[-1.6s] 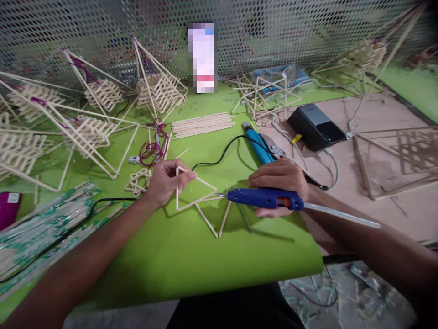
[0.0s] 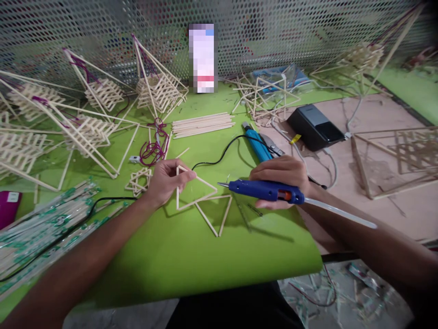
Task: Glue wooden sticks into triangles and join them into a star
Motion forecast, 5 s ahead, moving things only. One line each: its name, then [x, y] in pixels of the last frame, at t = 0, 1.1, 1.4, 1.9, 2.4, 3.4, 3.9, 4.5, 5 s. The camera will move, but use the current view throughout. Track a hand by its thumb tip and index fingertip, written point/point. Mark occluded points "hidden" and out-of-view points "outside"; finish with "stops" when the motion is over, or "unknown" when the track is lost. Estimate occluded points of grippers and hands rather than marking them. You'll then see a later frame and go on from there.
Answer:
blue hot glue gun: [266, 191] [264, 189] [264, 189] [263, 189] [263, 189] [263, 180] [262, 177] [261, 178] [265, 174]
wooden stick triangle: [191, 188] [195, 156] [201, 154] [198, 153] [204, 152] stops
left hand: [195, 177]/[189, 178] [183, 155]/[180, 154] [190, 159]/[188, 151] [193, 162]/[189, 148] [191, 166]/[190, 151] [185, 176]/[193, 171] [175, 164]/[177, 152] [178, 165]/[180, 154] [209, 229]/[212, 211]
right hand: [253, 206]/[252, 185] [257, 208]/[250, 186] [256, 209]/[250, 186] [255, 208]/[250, 187] [254, 206]/[249, 186] [251, 195]/[250, 179] [249, 192]/[250, 178] [248, 192]/[249, 179] [253, 187]/[255, 177]

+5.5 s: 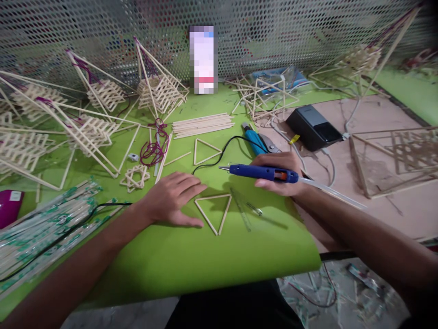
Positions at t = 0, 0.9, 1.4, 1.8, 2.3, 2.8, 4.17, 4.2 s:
wooden stick triangle: [215, 209] [214, 210] [213, 216] [217, 220] [217, 217] [214, 214] stops
left hand: [203, 226]/[206, 189] [204, 224]/[197, 198] [202, 238]/[189, 212] [192, 204]/[214, 207] [202, 222]/[206, 216] [205, 232]/[206, 214] [191, 207]/[199, 197] [195, 212]/[203, 201]

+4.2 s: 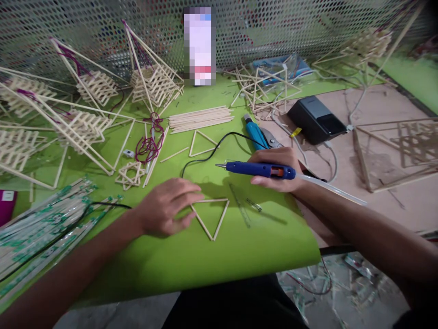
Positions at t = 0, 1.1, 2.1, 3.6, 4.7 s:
blue hot glue gun: [260, 170] [268, 184] [265, 187] [268, 189] [267, 192]
left hand: [193, 209]/[201, 198] [209, 239]/[225, 220] stops
right hand: [247, 182]/[252, 173] [267, 201]/[264, 185] [256, 190]/[270, 186] [258, 195]/[271, 189] [257, 200]/[267, 192]

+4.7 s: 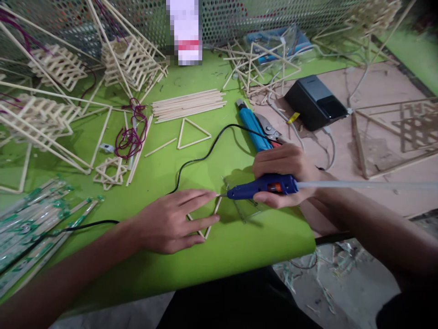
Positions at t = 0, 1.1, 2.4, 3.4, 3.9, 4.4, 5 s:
blue hot glue gun: [263, 187] [266, 188] [264, 192] [266, 191] [266, 188] [266, 185] [263, 177]
right hand: [252, 197]/[263, 186] [254, 199]/[263, 186] [254, 204]/[264, 188] [255, 203]/[265, 189] [256, 199]/[265, 186] [257, 197]/[257, 182] [253, 186]/[256, 174]

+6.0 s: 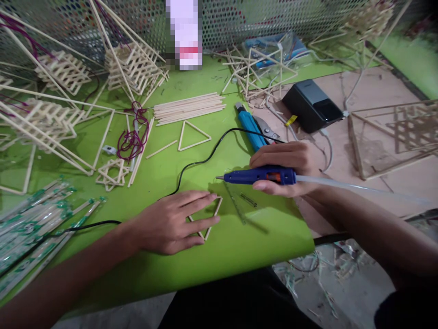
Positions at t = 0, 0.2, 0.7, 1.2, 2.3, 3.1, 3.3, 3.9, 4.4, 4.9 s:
blue hot glue gun: [260, 175] [258, 169] [244, 166] stops
left hand: [202, 241]/[218, 219] [203, 240]/[218, 218] [203, 241]/[218, 219] [202, 242]/[218, 219] [200, 244]/[218, 217] [184, 213]/[188, 179] [168, 199]/[186, 177] [166, 197]/[183, 180] [177, 206]/[184, 194] [177, 206]/[183, 201]
right hand: [251, 187]/[254, 176] [251, 183]/[252, 171] [238, 177]/[242, 167] [254, 180]/[247, 149] [254, 221]/[268, 219] [235, 219]/[258, 221] [235, 218]/[256, 220] [233, 217]/[251, 218] [231, 217]/[232, 214] [229, 210]/[228, 207]

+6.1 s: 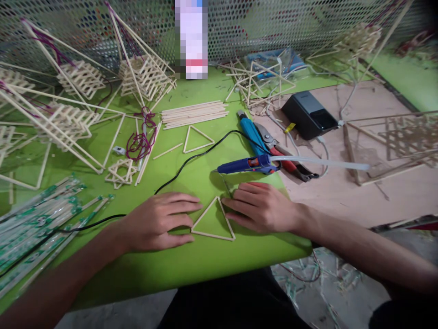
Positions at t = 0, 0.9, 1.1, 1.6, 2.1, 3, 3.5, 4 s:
left hand: [191, 236]/[192, 228] [197, 241]/[211, 222] stops
right hand: [228, 216]/[225, 204] [234, 246]/[226, 224] [234, 245]/[227, 224] stops

